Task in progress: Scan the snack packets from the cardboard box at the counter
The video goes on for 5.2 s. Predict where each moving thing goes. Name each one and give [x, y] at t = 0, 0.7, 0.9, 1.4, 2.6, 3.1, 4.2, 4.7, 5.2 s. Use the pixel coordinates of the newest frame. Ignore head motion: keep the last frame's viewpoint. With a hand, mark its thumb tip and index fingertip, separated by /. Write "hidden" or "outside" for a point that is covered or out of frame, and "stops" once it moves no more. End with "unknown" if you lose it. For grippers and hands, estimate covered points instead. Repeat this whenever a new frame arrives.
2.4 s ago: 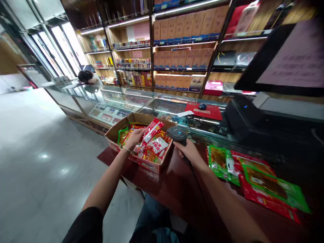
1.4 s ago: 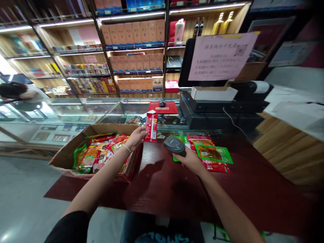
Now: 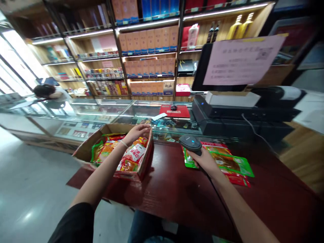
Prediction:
black barcode scanner: [191, 144] [150, 141] [150, 142] [152, 142] [189, 152] [197, 158] [239, 155] [169, 136] [140, 138]
narrow red snack packet: [198, 153] [188, 153] [188, 153] [188, 153] hidden hidden hidden hidden hidden
white and red snack packet: hidden hidden hidden [127, 136] [160, 131] [170, 133] [207, 151] [211, 152] [211, 152]
left hand: [149, 129]/[150, 127] [130, 156]/[128, 152] [132, 159]/[127, 154] [122, 136]/[123, 137] [161, 126]/[166, 126] [175, 127]/[178, 129] [204, 153]/[206, 144] [139, 138]/[141, 132] [128, 148]/[129, 143]
right hand: [187, 151]/[191, 153] [147, 148]/[151, 149] [146, 149]/[151, 149] [149, 148]/[154, 149] [185, 159]/[186, 153] [196, 166]/[195, 156] [231, 158]/[236, 165] [164, 143]/[168, 143] [136, 144]/[141, 144]

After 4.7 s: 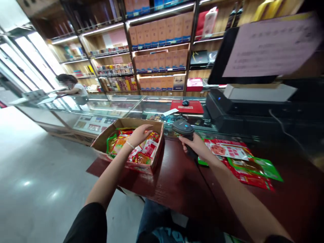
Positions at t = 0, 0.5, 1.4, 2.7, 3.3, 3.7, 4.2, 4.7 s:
black barcode scanner: [184, 131] [153, 132] [165, 136] [208, 150] [213, 149] [272, 149] [264, 146] [191, 133]
small orange and red snack packet: hidden [142, 136] [140, 127] [183, 138] [184, 137] [234, 143] [230, 147] [230, 147]
left hand: [153, 132]/[154, 127] [140, 141]/[141, 137] [136, 129]/[134, 130] [182, 139]/[175, 133] [183, 139]/[173, 131] [228, 145]/[231, 142] [231, 144]/[233, 137] [161, 131]/[161, 125]
right hand: [179, 137]/[182, 138] [149, 137]/[154, 138] [162, 142]/[166, 143] [205, 154]/[207, 150] [209, 155]/[212, 153] [262, 150]/[265, 155] [255, 148]/[253, 150] [186, 139]/[187, 140]

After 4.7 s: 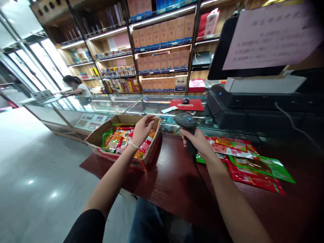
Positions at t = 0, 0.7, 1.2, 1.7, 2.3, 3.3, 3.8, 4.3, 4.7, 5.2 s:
black barcode scanner: [187, 124] [164, 132] [184, 134] [221, 140] [204, 147] [297, 148] [261, 141] [171, 131] [153, 135] [165, 139]
narrow red snack packet: hidden [141, 132] [143, 122] [183, 126] [182, 138] [242, 148] [229, 146] stops
left hand: [155, 123]/[156, 117] [139, 140]/[139, 135] [139, 125]/[139, 125] [179, 128]/[182, 130] [179, 143]/[179, 141] [224, 153]/[233, 149] [213, 139]/[216, 134] [136, 131]/[136, 127] [123, 141]/[131, 135] [131, 130]/[133, 130]
right hand: [180, 130]/[183, 132] [159, 137]/[164, 139] [178, 142]/[182, 143] [212, 144]/[216, 150] [200, 154]/[203, 151] [284, 147]/[287, 152] [247, 143]/[249, 150] [166, 138]/[172, 141] [148, 142]/[155, 144] [159, 145]/[165, 147]

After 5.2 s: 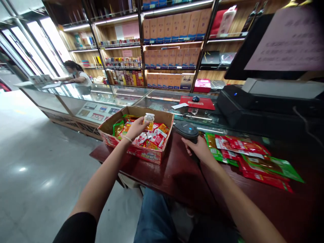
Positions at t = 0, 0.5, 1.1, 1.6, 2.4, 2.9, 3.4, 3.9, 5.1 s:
black barcode scanner: [187, 132] [232, 151] [224, 160] [225, 155] [209, 139] [183, 133] [213, 133] [235, 143] [269, 143]
tiny yellow and white snack packet: [149, 122] [199, 130] [191, 136] [192, 138] [196, 143] stops
orange snack packet with red border: hidden hidden hidden hidden hidden [147, 140] [188, 118] [192, 138] [217, 150]
left hand: [150, 122]/[149, 122] [201, 132]/[199, 130] [192, 139]/[190, 137] [194, 142]/[194, 142] [163, 129]/[162, 128] [148, 138]/[146, 138] [179, 120]/[172, 116] [192, 130]/[196, 129] [210, 137]/[210, 139]
right hand: [182, 138]/[186, 141] [224, 155]/[226, 161] [219, 165]/[222, 162] [220, 160]/[223, 161] [201, 145]/[207, 153] [178, 140]/[183, 144] [208, 138]/[211, 145] [230, 147]/[230, 151] [260, 144]/[260, 151]

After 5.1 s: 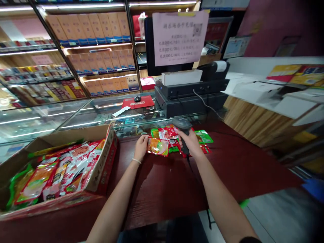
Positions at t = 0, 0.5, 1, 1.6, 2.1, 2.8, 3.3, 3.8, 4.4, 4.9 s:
black barcode scanner: [182, 127] [188, 125] [167, 129] [117, 134] [122, 133] [152, 113] [153, 113] [152, 130] [154, 130] [196, 106]
orange snack packet with red border: [158, 146] [165, 138] [157, 140] stops
white and red snack packet: hidden hidden hidden hidden [87, 156] [118, 116] [125, 130] [134, 128] [130, 126] [161, 120]
left hand: [149, 137]/[150, 138] [157, 139]/[155, 133] [141, 138]/[141, 131] [87, 156]/[85, 155] [87, 156]/[83, 162] [107, 112]/[108, 113] [129, 123]/[128, 123] [128, 121]/[129, 120] [125, 120]/[125, 119] [160, 118]/[163, 116]
right hand: [177, 130]/[180, 135] [182, 128]/[184, 132] [161, 134]/[165, 141] [111, 144]/[118, 143] [117, 143]/[124, 142] [146, 121]/[149, 121] [148, 120]/[151, 121] [150, 138]/[155, 139] [153, 139]/[157, 138] [190, 113]/[192, 116]

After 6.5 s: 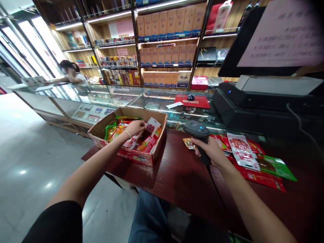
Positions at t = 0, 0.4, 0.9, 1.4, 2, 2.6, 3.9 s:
black barcode scanner: [197, 133] [222, 137] [227, 145] [219, 146] [248, 145] [217, 138] [186, 129]
white and red snack packet: [151, 128] [178, 109] [193, 131] [189, 132] [207, 151] [206, 161] [206, 161]
left hand: [146, 128]/[144, 129] [167, 108]/[162, 110] [186, 134]/[181, 136] [182, 136]/[178, 138] [194, 149]/[200, 148] [179, 131]/[184, 125] [140, 117]/[139, 118]
right hand: [191, 138]/[193, 143] [214, 141]/[213, 146] [221, 147]/[220, 153] [213, 151]/[216, 157] [239, 146]/[238, 153] [208, 142]/[209, 148] [180, 134]/[183, 140]

